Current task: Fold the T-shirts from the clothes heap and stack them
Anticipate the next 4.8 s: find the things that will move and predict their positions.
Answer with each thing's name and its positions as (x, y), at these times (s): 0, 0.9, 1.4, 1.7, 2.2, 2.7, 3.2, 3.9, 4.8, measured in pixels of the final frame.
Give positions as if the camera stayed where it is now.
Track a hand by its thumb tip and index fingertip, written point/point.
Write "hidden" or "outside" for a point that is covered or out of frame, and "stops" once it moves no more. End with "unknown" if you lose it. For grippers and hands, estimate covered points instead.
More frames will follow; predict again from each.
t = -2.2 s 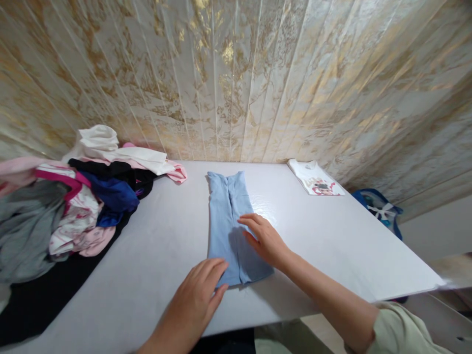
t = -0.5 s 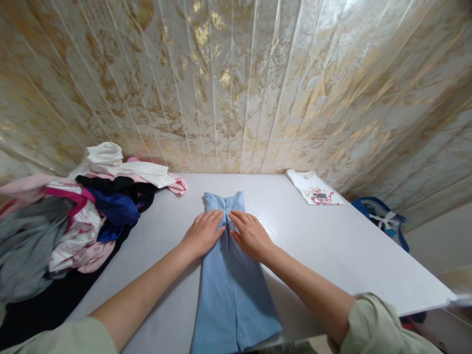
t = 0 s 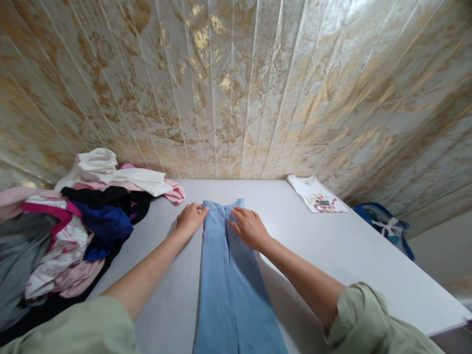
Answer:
light blue T-shirt: (230, 275) (229, 271) (229, 267) (227, 262) (229, 262) (230, 264) (230, 273) (231, 283) (229, 251)
left hand: (208, 209)/(204, 211) (222, 221)/(221, 210) (208, 222)/(205, 221) (208, 223)/(205, 220) (210, 221)/(210, 211) (224, 228)/(221, 215) (212, 251)/(214, 242) outside (212, 236)/(213, 236)
right hand: (231, 226)/(229, 213) (226, 223)/(226, 209) (213, 204)/(214, 199) (208, 198)/(209, 199) (224, 206)/(221, 203) (235, 209)/(232, 199) (249, 232)/(242, 221) outside (255, 236)/(248, 230)

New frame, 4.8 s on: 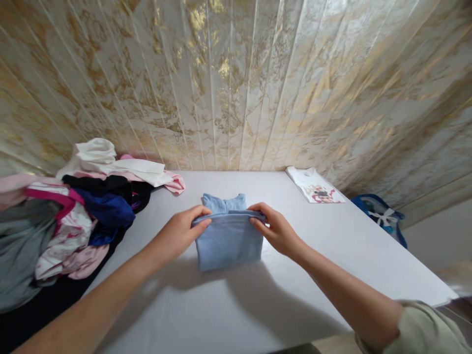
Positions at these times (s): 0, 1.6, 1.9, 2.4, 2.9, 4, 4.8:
light blue T-shirt: (229, 236) (225, 226) (226, 226) (225, 226) (225, 225) (224, 216) (226, 213)
left hand: (211, 221)/(213, 221) (222, 202)/(222, 202) (221, 199)/(223, 199) unknown
right hand: (253, 222)/(247, 216) (230, 203)/(230, 201) (231, 201)/(228, 199) (229, 199)/(226, 199) (230, 199)/(230, 200) (245, 195)/(242, 193) (235, 206)/(236, 194)

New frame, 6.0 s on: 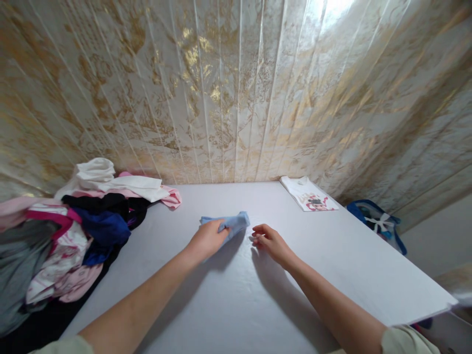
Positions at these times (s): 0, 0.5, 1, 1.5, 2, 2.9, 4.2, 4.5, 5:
light blue T-shirt: (224, 224) (230, 228) (219, 238) (218, 241) (218, 241) (223, 244) stops
right hand: (256, 235)/(251, 230) (258, 224)/(253, 221) (224, 205)/(226, 189) (239, 240)/(232, 228) (234, 245)/(226, 233) (220, 216)/(221, 216) (218, 214)/(217, 215) (218, 215)/(217, 215) (218, 210)/(216, 210)

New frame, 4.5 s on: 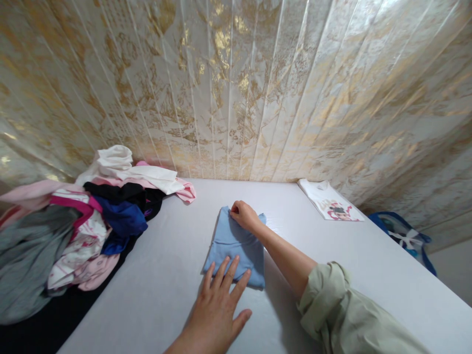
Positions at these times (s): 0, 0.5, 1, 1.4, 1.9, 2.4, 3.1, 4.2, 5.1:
left hand: (243, 307)/(252, 273) (244, 307)/(252, 273) (239, 291)/(244, 268) (208, 261)/(207, 268) (225, 266)/(230, 255) (255, 320)/(259, 300) (261, 312)/(263, 280) (258, 292)/(261, 297) (262, 293)/(267, 292)
right hand: (233, 213)/(232, 213) (234, 208)/(232, 208) (225, 221)/(216, 218) (220, 228)/(215, 220) (235, 209)/(226, 205) (242, 228)/(236, 215) (236, 228)/(231, 214) (256, 225)/(255, 224) (255, 226)/(256, 224)

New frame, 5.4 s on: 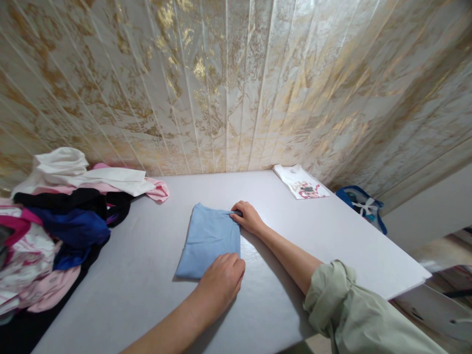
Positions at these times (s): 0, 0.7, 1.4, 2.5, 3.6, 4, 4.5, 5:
light blue T-shirt: (211, 241) (210, 238) (210, 240) (211, 242) (215, 242) (225, 229) (224, 235) (227, 237)
left hand: (237, 273)/(241, 277) (228, 273)/(235, 273) (232, 282)/(236, 289) (212, 262)/(220, 257) (212, 276)/(213, 245) (231, 247)/(226, 230) (233, 212)/(242, 205) (236, 209)/(244, 205)
right hand: (231, 216)/(232, 214) (231, 215)/(232, 215) (231, 215)/(232, 214) (212, 211)/(211, 208) (243, 291)/(225, 269) (268, 244)/(252, 238) (239, 266)/(241, 237) (245, 220)/(239, 211)

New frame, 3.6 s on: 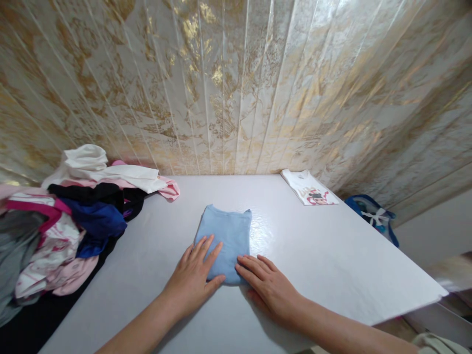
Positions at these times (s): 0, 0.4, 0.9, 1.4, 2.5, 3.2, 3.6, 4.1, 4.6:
light blue T-shirt: (225, 242) (234, 230) (233, 236) (235, 238) (235, 236) (234, 233) (234, 233) (234, 232) (235, 229)
left hand: (220, 275)/(222, 244) (240, 247)/(234, 231) (242, 214)/(250, 208) (244, 211)/(252, 207) (241, 213)/(251, 206) (234, 209)/(240, 203) (215, 221)/(214, 214) (211, 227)/(212, 227) (220, 221)/(220, 225)
right hand: (250, 292)/(233, 269) (276, 247)/(260, 241) (247, 268)/(249, 239) (253, 223)/(248, 213) (263, 249)/(266, 251) (246, 251)/(244, 230) (264, 235)/(259, 225) (254, 228)/(255, 228) (248, 220)/(253, 223)

